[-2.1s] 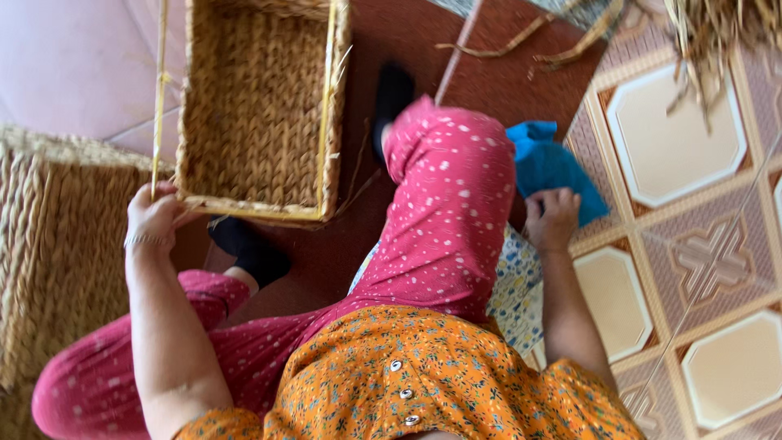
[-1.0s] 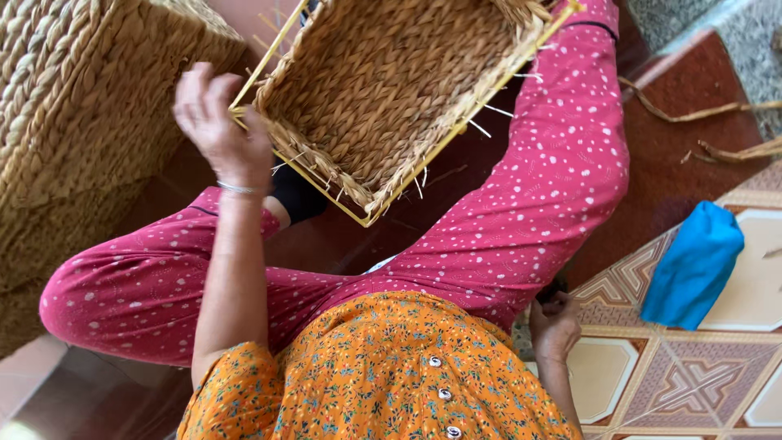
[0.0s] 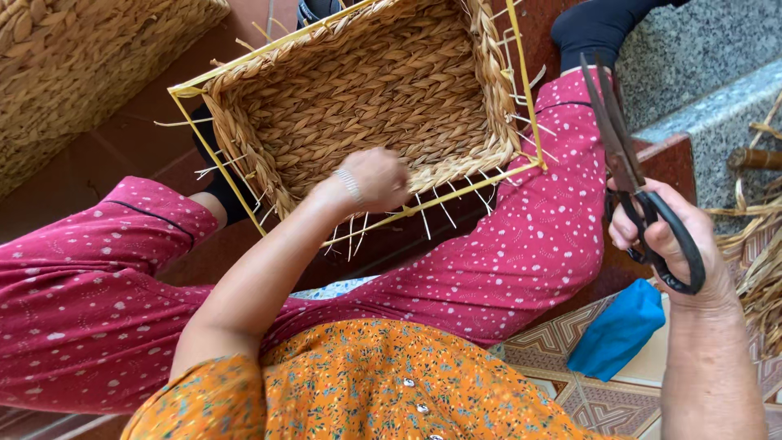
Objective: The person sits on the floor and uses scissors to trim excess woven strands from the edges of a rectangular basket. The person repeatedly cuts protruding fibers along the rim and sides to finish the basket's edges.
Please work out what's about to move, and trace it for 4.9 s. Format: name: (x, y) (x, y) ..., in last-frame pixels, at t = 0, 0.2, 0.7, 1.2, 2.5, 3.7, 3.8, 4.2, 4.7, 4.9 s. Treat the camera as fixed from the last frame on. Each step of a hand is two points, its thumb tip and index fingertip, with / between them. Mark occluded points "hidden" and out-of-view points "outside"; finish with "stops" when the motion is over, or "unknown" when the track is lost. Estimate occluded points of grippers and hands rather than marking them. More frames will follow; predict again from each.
large black-handled scissors: (633, 186) (614, 180) (609, 199) (586, 181) (553, 148) (470, 73) (472, 74) (476, 102) (503, 127) (496, 128)
left hand: (399, 189)/(394, 192) (492, 135)/(485, 142) (503, 131)/(502, 130) (511, 131)/(507, 136) (462, 101)/(458, 88) (450, 54)/(448, 57) (451, 54)/(450, 57) (431, 72)/(439, 71) (472, 52)/(475, 51) (470, 59)/(472, 63)
right hand: (657, 235)/(617, 185) (640, 210)/(600, 181) (600, 241)/(620, 197) (579, 221)/(614, 179) (548, 174)/(561, 158) (449, 80)/(468, 89) (453, 80)/(472, 86) (469, 106)/(471, 121) (502, 125)/(500, 148) (501, 118)/(497, 151)

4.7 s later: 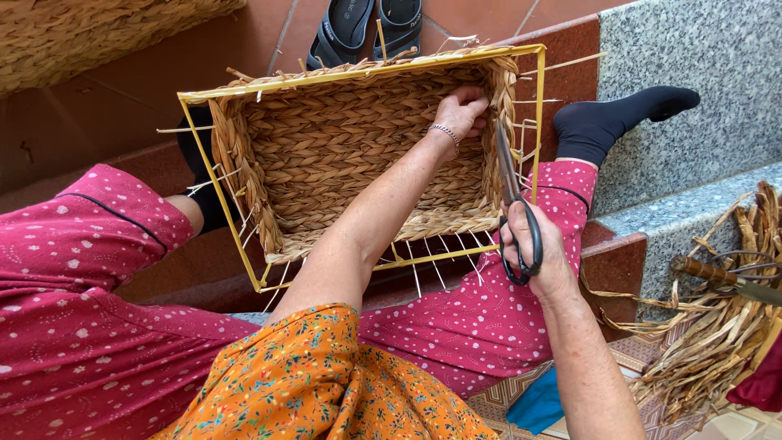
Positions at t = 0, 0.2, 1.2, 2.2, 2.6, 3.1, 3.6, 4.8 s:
large black-handled scissors: (514, 202) (506, 197) (516, 209) (539, 187) (543, 187) (608, 191) (510, 190) (494, 167)
left hand: (485, 100)/(485, 99) (480, 106)/(479, 108) (462, 114)/(462, 103) (500, 113)/(497, 111) (504, 111)/(499, 110) (460, 118)/(463, 110) (466, 117)/(470, 117) (477, 97)/(476, 83)
right hand: (518, 203)/(503, 216) (516, 193)/(498, 216) (516, 217)/(504, 214) (532, 187)/(530, 200) (533, 189)/(528, 198) (595, 205)/(585, 191) (519, 182)/(505, 220) (484, 167)/(475, 177)

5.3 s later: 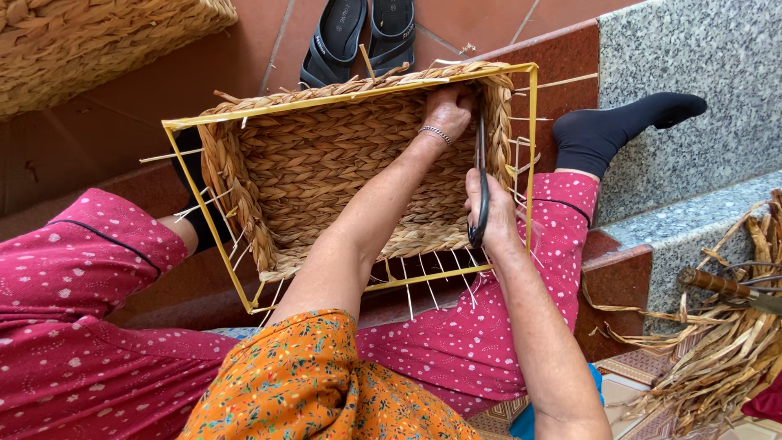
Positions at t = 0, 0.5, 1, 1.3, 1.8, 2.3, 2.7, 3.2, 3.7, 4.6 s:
large black-handled scissors: (480, 171) (485, 162) (481, 157) (480, 163) (488, 176) (480, 167) (482, 150) (497, 136) (495, 135) (469, 175)
left hand: (471, 99)/(471, 93) (470, 97)/(473, 90) (471, 97)/(472, 92) (467, 100)/(467, 95) (462, 89)/(463, 89) (467, 88)/(471, 90) (471, 90)/(471, 90) (472, 89)/(468, 94) (472, 88)/(471, 88) (439, 106)/(446, 85)
right hand: (473, 170)/(464, 183) (476, 162)/(468, 175) (467, 161)/(473, 170) (464, 168)/(468, 179) (476, 183)/(473, 184) (455, 184)/(494, 181) (457, 169)/(502, 170) (476, 149)/(514, 158) (469, 146)/(514, 153) (462, 178)/(455, 195)

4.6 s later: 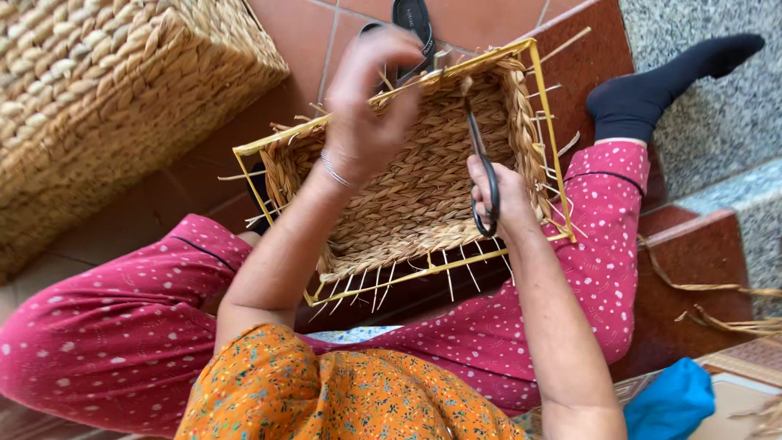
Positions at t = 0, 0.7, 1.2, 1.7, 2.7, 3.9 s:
rectangular woven basket with yellow frame: (406, 169) (429, 173) (419, 176) stops
large black-handled scissors: (480, 156) (474, 161) (465, 157) (474, 163) (512, 261) (470, 258)
left hand: (409, 90)/(405, 70) (463, 53)/(442, 62) (465, 65)/(443, 80) (429, 56)/(411, 70) (421, 242)/(426, 238) (420, 244)/(418, 242)
right hand: (471, 160)/(472, 180) (457, 169)/(456, 175) (453, 158)/(450, 177) (460, 167)/(465, 187) (512, 293)/(519, 246) (461, 287)/(470, 255)

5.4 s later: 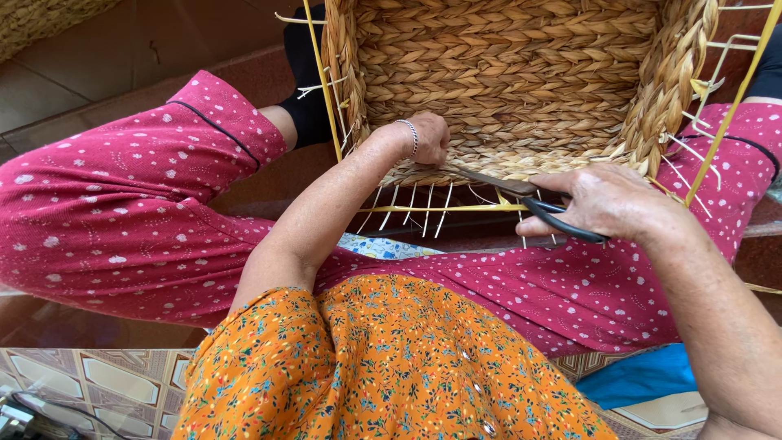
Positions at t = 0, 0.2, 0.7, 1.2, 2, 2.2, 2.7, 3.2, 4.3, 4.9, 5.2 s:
large black-handled scissors: (528, 196) (507, 191) (503, 194) (462, 195) (430, 190) (426, 190) (429, 191) (425, 191) (636, 169) (627, 220) (594, 217)
left hand: (443, 161)/(439, 158) (439, 155)/(437, 158) (447, 154)/(442, 152) (358, 170)/(368, 155) (379, 158)/(383, 151) (379, 157)/(383, 151) (381, 157)/(387, 150) (379, 153)/(382, 150) (428, 125)/(441, 116) (530, 175)/(529, 171) (524, 168)/(517, 166)
right hand: (520, 234)/(533, 189) (500, 226)/(513, 189) (492, 219)/(520, 198) (459, 237)/(474, 188) (424, 215)/(454, 200) (423, 220)/(449, 195) (424, 221)/(453, 198) (420, 216)/(452, 202) (606, 209)/(649, 174) (609, 263)/(648, 214) (584, 251)/(612, 211)

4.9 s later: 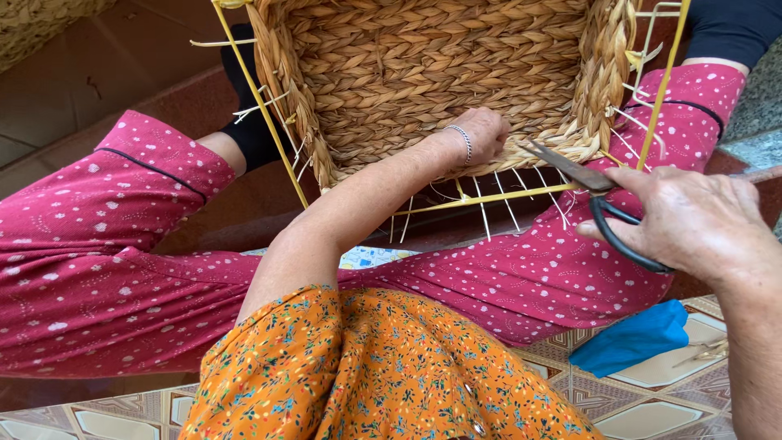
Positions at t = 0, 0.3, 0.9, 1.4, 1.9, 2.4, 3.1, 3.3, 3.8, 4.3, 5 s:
rectangular woven basket with yellow frame: (437, 73) (437, 73) (437, 73) (437, 73) (437, 73) (437, 73) (437, 73) (437, 73) (437, 73) (437, 73) (495, 39)
large black-handled scissors: (596, 186) (564, 187) (548, 182) (541, 179) (666, 178) (614, 177) (613, 171) (608, 168) (602, 176) outside outside
left hand: (500, 151)/(499, 147) (494, 144)/(486, 143) (495, 146)/(486, 145) (489, 127)/(484, 127) (513, 131)/(514, 133) (547, 133)/(545, 132) (551, 130)/(549, 130) (550, 130)/(549, 129) (539, 114)/(528, 120) (284, 28)/outside (291, 91)/(293, 84)
right hand: (583, 231)/(617, 177) (557, 223)/(581, 178) (538, 216)/(564, 180) (538, 206)/(567, 185) (636, 233)/(690, 161) (613, 213)/(641, 179) (598, 205)/(637, 183) (605, 199)/(633, 187) (593, 213)/(634, 186) (723, 141)/(760, 117) (754, 60)/outside

